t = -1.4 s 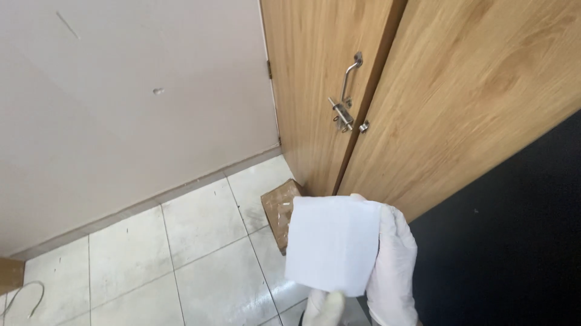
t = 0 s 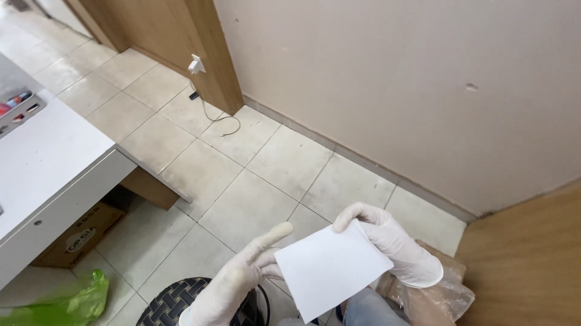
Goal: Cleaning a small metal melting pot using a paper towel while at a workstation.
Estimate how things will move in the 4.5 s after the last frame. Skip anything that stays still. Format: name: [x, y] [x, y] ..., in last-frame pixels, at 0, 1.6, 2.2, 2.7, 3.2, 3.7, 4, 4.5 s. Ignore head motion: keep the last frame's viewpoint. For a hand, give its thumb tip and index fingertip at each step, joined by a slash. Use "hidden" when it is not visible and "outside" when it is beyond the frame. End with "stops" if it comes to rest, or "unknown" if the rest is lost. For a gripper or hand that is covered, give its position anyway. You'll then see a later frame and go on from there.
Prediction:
white paper towel: [332, 269] [50, 257] outside outside outside outside outside outside
right hand: [346, 224]/[341, 224] [61, 239]/[43, 243] outside outside outside outside outside outside

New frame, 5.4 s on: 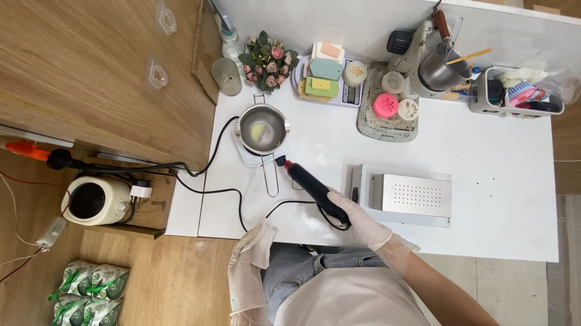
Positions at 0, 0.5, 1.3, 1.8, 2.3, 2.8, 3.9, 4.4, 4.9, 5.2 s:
right hand: [331, 194]/[320, 192] [327, 189]/[320, 194] [326, 180]/[319, 193] [327, 181]/[321, 192] [331, 182]/[324, 198] [340, 182]/[334, 196] [340, 180]/[331, 195] [328, 198]/[321, 202] [326, 204]/[321, 190] [329, 201]/[323, 188]

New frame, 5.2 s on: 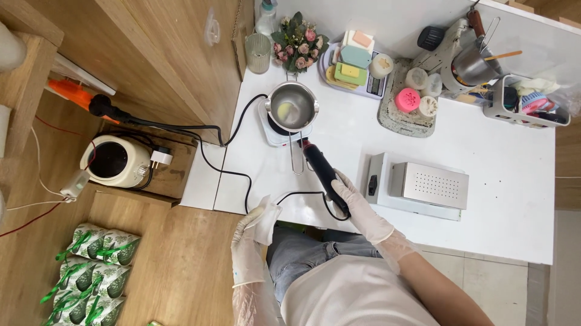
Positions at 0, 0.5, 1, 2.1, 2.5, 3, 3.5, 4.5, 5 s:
white paper towel: [265, 222] [263, 220] [268, 219] [268, 221] [269, 220] [266, 220] [274, 209] [303, 160] [295, 159]
black heat gun with red nozzle: [324, 175] [328, 183] [328, 179] [320, 176] [324, 173] [342, 168] [355, 165] [356, 153] [356, 153]
left hand: [255, 216]/[259, 212] [254, 216]/[260, 210] [259, 213]/[264, 207] [262, 215]/[263, 211] [264, 215]/[264, 211] [264, 211]/[265, 204] [269, 213]/[267, 203] [288, 228]/[289, 224] [274, 250]/[279, 247]
right hand: [336, 183]/[329, 172] [341, 185]/[332, 178] [340, 185]/[330, 177] [327, 185]/[329, 172] [331, 185]/[332, 172] [348, 176]/[336, 177] [350, 185]/[357, 179] [312, 153]/[310, 147] [304, 150]/[298, 151]

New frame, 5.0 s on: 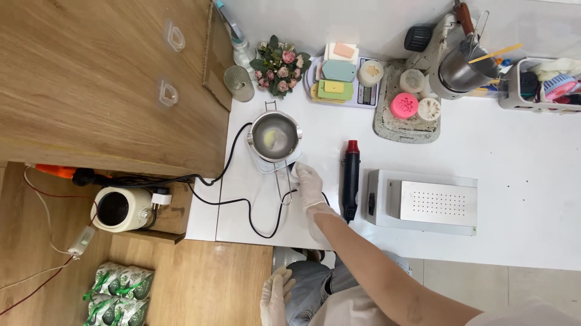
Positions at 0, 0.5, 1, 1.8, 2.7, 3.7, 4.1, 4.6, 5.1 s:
white paper towel: [294, 174] [301, 174] [292, 168] [297, 170] [305, 167] [281, 187] [270, 192] [263, 190] [270, 194]
small steel melting pot with wire handle: [274, 136] [274, 136] [274, 136] [274, 136] [274, 136] [274, 136] [274, 136] [249, 153] [240, 152]
left hand: [276, 276]/[283, 270] [275, 278]/[281, 270] [278, 273]/[282, 264] [275, 267]/[281, 260] [285, 270]/[291, 264] [236, 180]/[240, 174] [226, 178]/[237, 179] [234, 190]/[250, 202] [232, 193]/[250, 207]
right hand: [301, 165]/[297, 165] [307, 160]/[301, 161] [287, 164]/[293, 164] [289, 169]/[294, 166] [301, 160]/[299, 163] [282, 187]/[290, 171] [274, 192]/[284, 171] [268, 195]/[277, 171] [282, 183]/[273, 184]

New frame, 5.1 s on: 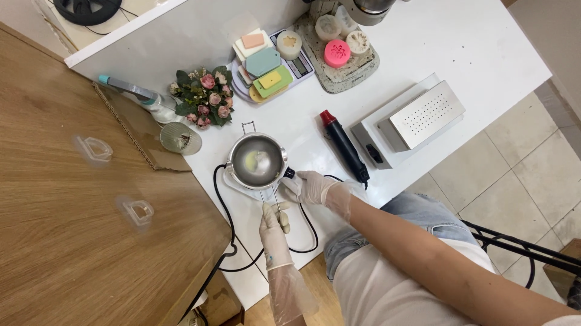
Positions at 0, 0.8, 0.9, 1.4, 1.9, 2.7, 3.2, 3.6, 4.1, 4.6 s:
white paper towel: [292, 187] [295, 188] [297, 188] [291, 184] [291, 189] [296, 154] [300, 154] [313, 170] [342, 188] [358, 192]
small steel melting pot with wire handle: [257, 161] [254, 162] [254, 165] [253, 164] [240, 172] [246, 142] [249, 129] stops
left hand: [265, 205]/[288, 207] [265, 207]/[287, 208] [264, 207]/[287, 208] [265, 208]/[287, 208] [261, 213]/[283, 210] [273, 191]/[272, 191] [318, 225]/[301, 232] [339, 220]/[329, 222] [345, 195]/[346, 192] [354, 207]/[355, 204]
right hand: [296, 171]/[289, 176] [293, 209]/[280, 180] [300, 206]/[283, 180] [294, 177]/[295, 171] [292, 184]/[295, 183] [290, 149]/[291, 147] [286, 152]/[296, 141] [305, 160]/[306, 155] [333, 176]/[329, 172] [284, 126]/[281, 140]

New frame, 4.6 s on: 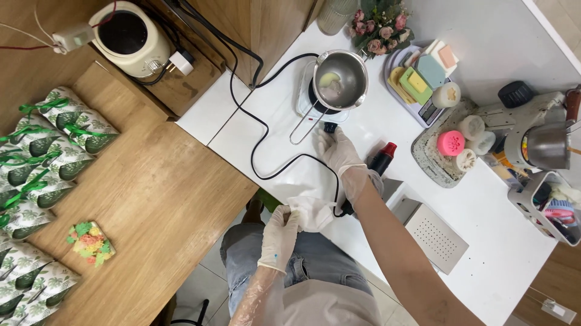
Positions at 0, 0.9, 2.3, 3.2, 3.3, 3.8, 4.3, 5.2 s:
white paper towel: [311, 211] [333, 191] [335, 241] [276, 245] [283, 251] [357, 149] [345, 125] [341, 124]
left hand: [297, 213]/[299, 213] [318, 189]/[318, 189] [325, 235]/[333, 224] [267, 235]/[281, 228] [277, 240]/[292, 227] [250, 238]/[256, 240] [277, 238]/[285, 240] [270, 242]/[282, 242]
right hand: [338, 127]/[323, 129] [360, 193]/[341, 192] [348, 248]/[344, 231] [292, 258]/[299, 240] [292, 254]/[294, 242] [369, 147]/[371, 141] [341, 119]/[347, 118] [342, 132]/[337, 120]

